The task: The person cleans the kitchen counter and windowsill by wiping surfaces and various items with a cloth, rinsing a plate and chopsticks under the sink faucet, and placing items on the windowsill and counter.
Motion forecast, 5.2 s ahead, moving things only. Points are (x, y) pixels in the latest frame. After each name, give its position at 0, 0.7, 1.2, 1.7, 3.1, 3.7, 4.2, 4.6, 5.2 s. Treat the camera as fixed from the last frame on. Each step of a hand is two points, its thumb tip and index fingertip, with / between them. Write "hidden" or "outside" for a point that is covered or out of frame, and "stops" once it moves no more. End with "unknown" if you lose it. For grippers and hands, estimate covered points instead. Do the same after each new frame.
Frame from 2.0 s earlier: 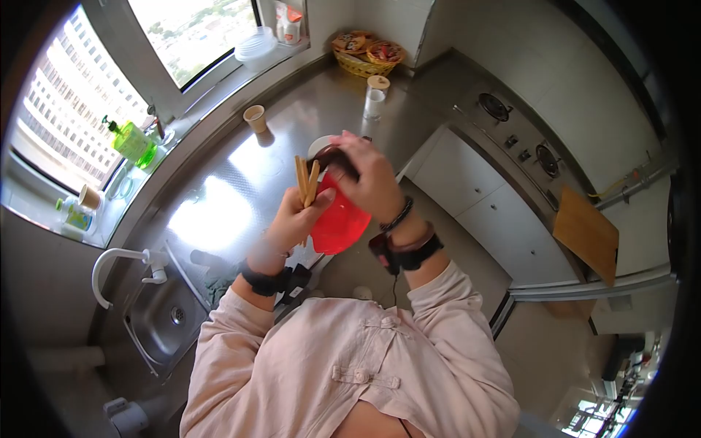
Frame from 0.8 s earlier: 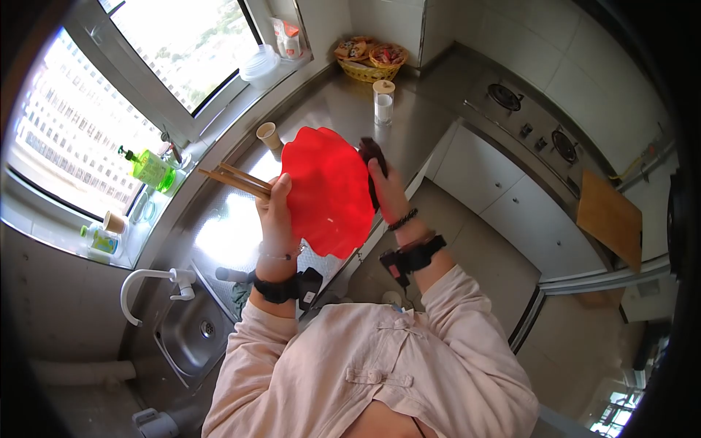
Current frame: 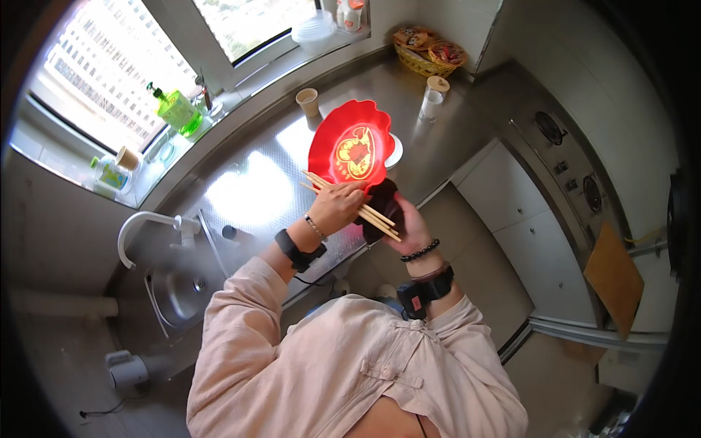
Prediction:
red scalloped plate: (352, 148) (305, 202) (299, 203) (276, 203) (339, 139) (381, 86) (384, 69) stops
bunch of wooden chopsticks: (354, 206) (306, 238) (303, 239) (266, 243) (269, 224) (281, 204) (288, 203) (292, 210) (292, 211)
dark brown cloth: (382, 211) (337, 194) stops
white bowl: (392, 151) (392, 151) (369, 150) (298, 201) (328, 154) (369, 80) (377, 62) (378, 61) (390, 66)
left hand: (365, 202)/(360, 197) (314, 237)/(313, 236) (308, 234)/(309, 223) (266, 231)/(263, 225) (267, 210)/(270, 210) (283, 192)/(285, 194) (289, 191)/(292, 195) (290, 197)/(293, 201) (291, 198)/(293, 202)
right hand: (393, 191)/(375, 188) (396, 165)/(382, 184) (385, 164)/(381, 166) (325, 197)/(326, 182) (361, 137)/(370, 145) (394, 96)/(393, 105) (395, 79)/(407, 77) (379, 72)/(383, 71) (355, 84)/(355, 68)

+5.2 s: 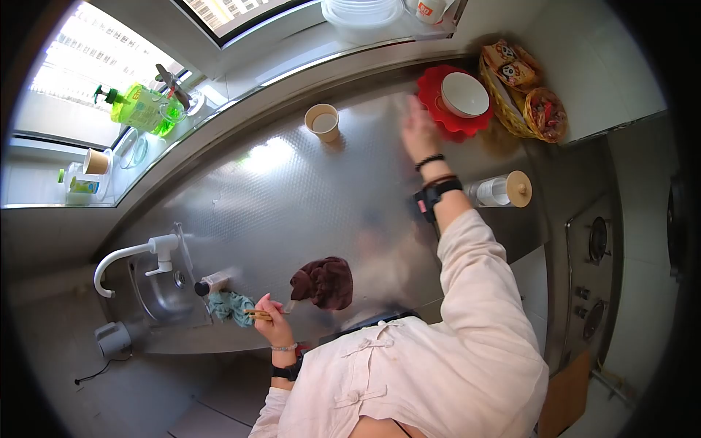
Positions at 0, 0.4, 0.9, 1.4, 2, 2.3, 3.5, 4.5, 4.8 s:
bunch of wooden chopsticks: (265, 314) (261, 320) (286, 315) (343, 332) (457, 259) (526, 203) (391, 61) (368, 280) (320, 312)
brown paper cup: (322, 122) (326, 136) (440, 248) (376, 346) (566, 245) (576, 215) (546, 190) outside outside
clear jar with wooden lid: (503, 191) (503, 191) (503, 191) (503, 191) (503, 191) (503, 191) (393, 73) stops
left hand: (266, 300)/(270, 295) (264, 304)/(269, 299) (301, 305)/(304, 296) (362, 342)/(361, 335) (478, 272)/(461, 237) (524, 222)/(520, 178) (417, 68)/(388, 55) (373, 264)/(357, 258) (332, 306)/(322, 301)
right hand: (403, 120)/(412, 95) (329, 158)/(337, 150) (433, 272)/(448, 256) (383, 355)/(404, 360) (552, 271)/(590, 242) (570, 230)/(592, 213) (544, 205)/(564, 181) outside outside

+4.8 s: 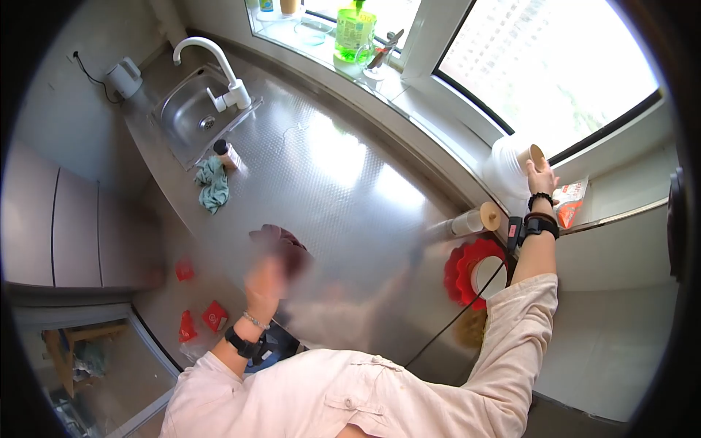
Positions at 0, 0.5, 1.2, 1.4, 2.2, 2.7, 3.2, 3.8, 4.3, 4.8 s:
bunch of wooden chopsticks: (262, 264) (207, 238) (207, 226) (208, 226) (208, 227) (376, 288) (549, 281) (518, 286) (504, 295) hidden
dark brown cloth: (280, 251) (280, 247) (271, 205) (393, 291) (365, 292) (429, 391) (434, 388) stops
left hand: (277, 270)/(276, 260) (211, 229)/(210, 219) (218, 219)/(220, 213) (218, 218)/(220, 212) (215, 221)/(221, 211) (388, 279)/(396, 277) (555, 291)/(549, 292) (526, 289)/(522, 282) (517, 291)/(509, 285) (346, 304)/(350, 297)
right hand: (528, 162)/(541, 157) (257, 269)/(258, 246) (261, 226)/(265, 210) (383, 274)/(396, 271) (329, 299)/(339, 290) (421, 377)/(437, 378) stops

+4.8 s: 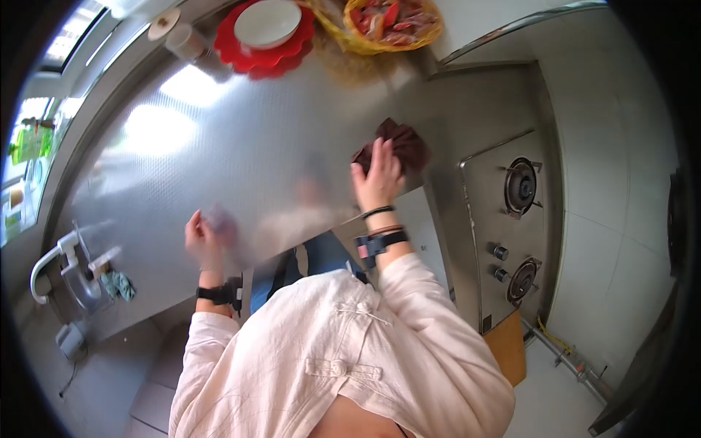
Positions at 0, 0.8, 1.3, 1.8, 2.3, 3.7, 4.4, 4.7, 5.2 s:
dark brown cloth: (393, 151) (380, 97) (236, 220) (191, 230) (177, 203) (98, 350) (93, 370) (106, 356) (106, 380)
spice bottle with black cap: (102, 264) (102, 264) (102, 264) (102, 264) (102, 264) (106, 351) (90, 367) (100, 367) (119, 369)
left hand: (202, 217)/(198, 210) (177, 268)/(163, 264) (177, 267)/(163, 264) (151, 281)/(138, 278) (145, 299)/(128, 295) (112, 351)/(94, 349) (94, 374)/(85, 358) (110, 376)/(91, 362) (128, 376)/(111, 369)
right hand: (353, 167)/(376, 142) (372, 113)/(380, 96) (251, 243)/(238, 234) (199, 258)/(191, 246) (173, 217)/(177, 202) (86, 348)/(85, 339) (103, 377)/(86, 365) (97, 366)/(88, 343) (115, 390)/(99, 372)

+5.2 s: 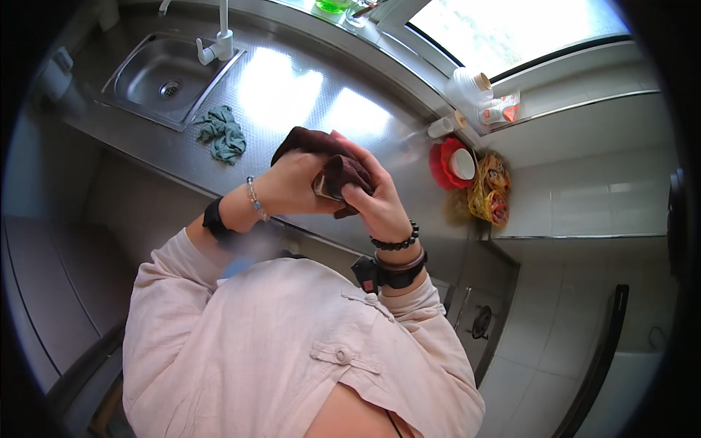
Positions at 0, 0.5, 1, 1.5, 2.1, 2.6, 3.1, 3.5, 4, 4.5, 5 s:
dark brown cloth: (329, 162) (335, 160) (352, 144) (370, 147) (349, 155) (377, 161) (345, 155) (345, 164) (349, 170) (336, 179) (336, 179)
spice bottle with black cap: (326, 184) (330, 178) (335, 153) (342, 135) (339, 160) (350, 150) (357, 159) (363, 166) (345, 124) (330, 143) (339, 72)
left hand: (337, 203)/(350, 174) (346, 197)/(353, 162) (348, 168)/(340, 133) (357, 154)/(346, 120) (351, 171)/(344, 146) (359, 162)/(353, 131) (363, 183)/(370, 169) (364, 184)/(369, 155) (369, 138)/(350, 108) (344, 157)/(332, 132) (214, 138)/(208, 118)
right hand: (340, 185)/(334, 147) (352, 171)/(344, 149) (393, 137)/(366, 127) (391, 145)/(373, 132) (367, 148)/(354, 132) (424, 156)/(394, 134) (379, 159)/(375, 146) (384, 172)/(382, 145) (378, 156)/(371, 149) (316, 168)/(328, 148) (333, 79)/(356, 62)

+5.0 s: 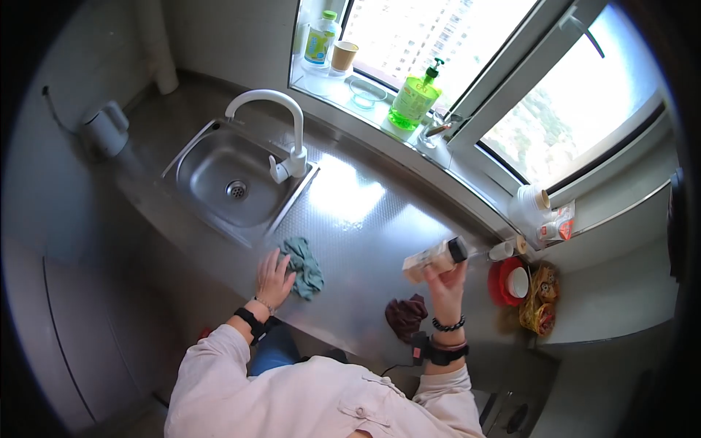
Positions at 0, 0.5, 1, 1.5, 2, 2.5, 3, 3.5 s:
spice bottle with black cap: (435, 260) (359, 86) (343, 91) (341, 90) (357, 29) (346, 46) hidden hidden
right hand: (429, 267)/(450, 243) (352, 89)/(368, 80) (339, 96)/(353, 84) (339, 93)/(354, 81) (353, 33)/(380, 17) (341, 46)/(353, 36) (370, 218)/(372, 206) (424, 326)/(432, 317)

